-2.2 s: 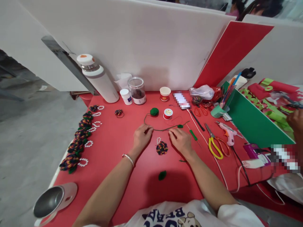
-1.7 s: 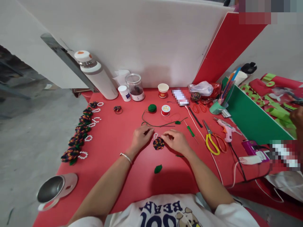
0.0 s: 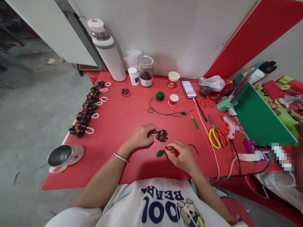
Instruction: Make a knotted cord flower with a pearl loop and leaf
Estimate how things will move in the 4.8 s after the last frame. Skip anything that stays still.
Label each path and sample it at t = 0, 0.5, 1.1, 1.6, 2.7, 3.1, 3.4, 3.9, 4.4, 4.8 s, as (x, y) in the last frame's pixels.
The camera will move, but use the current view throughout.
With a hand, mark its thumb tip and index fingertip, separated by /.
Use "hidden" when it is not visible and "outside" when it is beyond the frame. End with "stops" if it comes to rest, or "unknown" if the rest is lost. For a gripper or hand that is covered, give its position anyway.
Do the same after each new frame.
multicolored knotted cord flower with pearl loop: (162, 136) (163, 135) (162, 135) (161, 134) (155, 133) (157, 133) (157, 133) (157, 133) (162, 132) (162, 132)
small green leaf: (160, 153) (160, 147) (154, 130) (154, 126) (152, 126) (150, 125) (152, 126) (153, 127) stops
left hand: (150, 136)/(158, 133) (160, 155)/(162, 142) (155, 132)/(153, 131) (153, 128)/(154, 124) (153, 126)/(150, 127) (152, 124)/(150, 125) (154, 126)/(152, 126) (155, 126)/(154, 128) (157, 133)/(156, 124) (158, 130)/(155, 127)
right hand: (168, 150)/(166, 147) (163, 150)/(161, 152) (158, 143)/(164, 128) (160, 138)/(159, 129) (161, 131)/(162, 122) (156, 135)/(159, 131) (157, 135)/(160, 131) (155, 135)/(159, 132) (157, 132)/(161, 130) (157, 133)/(160, 130)

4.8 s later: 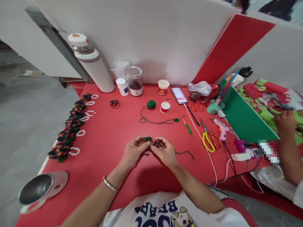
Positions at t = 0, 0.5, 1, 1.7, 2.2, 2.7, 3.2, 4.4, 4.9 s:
multicolored knotted cord flower with pearl loop: (156, 144) (155, 144) (151, 144) (155, 145) (162, 140) (163, 132) (157, 130) (158, 132) (158, 132)
small green leaf: (148, 139) (149, 137) (146, 136) (150, 138) (156, 135) (156, 133) (154, 139) (161, 142) (161, 142)
left hand: (152, 143)/(149, 138) (152, 140)/(148, 137) (149, 138)/(146, 137) (152, 140)/(150, 137) (161, 138)/(156, 132) (156, 135)/(160, 130) (152, 139)/(157, 133) (153, 139)/(155, 138) (150, 138)/(153, 137)
right hand: (152, 146)/(154, 141) (157, 144)/(157, 137) (171, 132)/(168, 130) (179, 124)/(177, 123) (162, 130)/(158, 129) (166, 145)/(164, 138) (159, 144)/(155, 134) (208, 125)/(207, 120) (223, 132)/(224, 130)

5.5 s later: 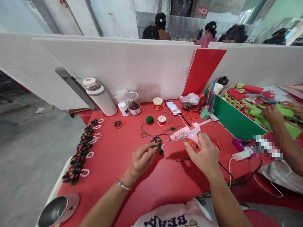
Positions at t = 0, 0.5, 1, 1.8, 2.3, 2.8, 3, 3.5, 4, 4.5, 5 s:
small green leaf: (161, 152) (161, 152) (161, 152) (161, 152) (161, 152) (161, 151) (160, 150) (162, 143) (165, 136) (160, 139) (157, 142)
pink hot glue gun: (187, 134) (178, 135) (177, 134) (177, 134) (208, 128) (208, 133) stops
left hand: (153, 149)/(155, 151) (153, 150)/(156, 151) (153, 149)/(155, 150) (152, 149)/(154, 148) (148, 145)/(149, 144) (148, 144)/(150, 142) (149, 144)/(150, 143) (150, 144)/(151, 143) (154, 147)/(157, 143) (153, 146)/(157, 140) (153, 147)/(157, 140)
right hand: (186, 142)/(193, 136) (184, 141)/(185, 135) (185, 141)/(184, 135) (180, 141)/(183, 135) (206, 131)/(212, 132) (161, 160)/(160, 157) (162, 153)/(160, 153) (161, 152)/(158, 151) (169, 137)/(167, 135) (164, 139)/(156, 136) (164, 142)/(152, 139)

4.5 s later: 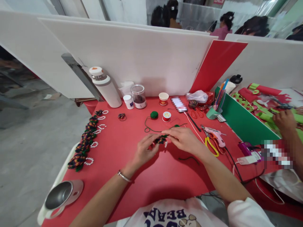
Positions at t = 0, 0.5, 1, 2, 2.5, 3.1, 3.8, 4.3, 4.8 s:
multicolored knotted cord flower with pearl loop: (161, 140) (160, 141) (159, 141) (159, 139) (154, 136) (158, 140) stops
small green leaf: (164, 136) (161, 139) (159, 138) (156, 136) (151, 134) (153, 137) (154, 135) stops
left hand: (157, 142)/(161, 136) (157, 143)/(162, 137) (156, 143)/(162, 139) (158, 142)/(157, 137) (153, 138)/(152, 133) (155, 141)/(156, 134) (154, 139)/(155, 132) (156, 141)/(156, 132) (159, 140)/(158, 133)
right hand: (169, 136)/(161, 132) (168, 139)/(157, 135) (166, 141)/(156, 135) (161, 141)/(154, 128) (159, 142)/(158, 124) (165, 141)/(160, 136) stops

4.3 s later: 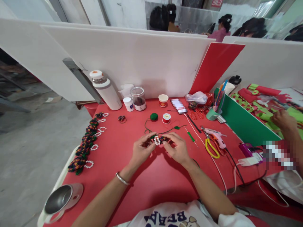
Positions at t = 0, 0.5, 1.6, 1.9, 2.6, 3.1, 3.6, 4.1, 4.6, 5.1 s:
multicolored knotted cord flower with pearl loop: (159, 139) (158, 140) (163, 146) (163, 145) (163, 146) (162, 145) (162, 145) (162, 146) (164, 152) (165, 152)
small green leaf: (153, 137) (154, 137) (158, 143) (157, 142) (157, 143) (156, 142) (156, 142) (156, 143) (160, 148) hidden
small green leaf: (177, 127) (177, 127) (168, 138) (168, 141) (166, 143) (165, 142) (166, 142) (166, 143) (169, 141) (165, 144)
left hand: (156, 143)/(156, 134) (159, 142)/(158, 135) (165, 147)/(164, 140) (163, 147)/(163, 140) (163, 146)/(162, 140) (162, 146)/(161, 140) (161, 145)/(161, 139) (162, 145)/(161, 141) (165, 154)/(167, 147) (165, 146)/(165, 149)
right hand: (165, 142)/(160, 136) (165, 143)/(162, 137) (170, 139)/(169, 140) (171, 143)/(171, 146) (169, 143)/(170, 146) (169, 144)/(165, 139) (170, 142)/(165, 140) (167, 144)/(164, 141) (171, 140)/(170, 139) (167, 143)/(166, 143)

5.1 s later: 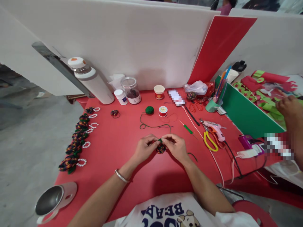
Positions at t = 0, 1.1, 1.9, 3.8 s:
multicolored knotted cord flower with pearl loop: (161, 148) (160, 146) (155, 143) (155, 152)
small green leaf: hidden (157, 142) hidden (148, 156)
small green leaf: (160, 141) (168, 135) (165, 135) (170, 149)
left hand: (161, 142)/(161, 145) (161, 145)/(155, 143) (155, 144)/(155, 142) (155, 155)/(154, 149)
right hand: (163, 139)/(162, 139) (170, 134)/(169, 134) (167, 135)/(166, 137) unknown

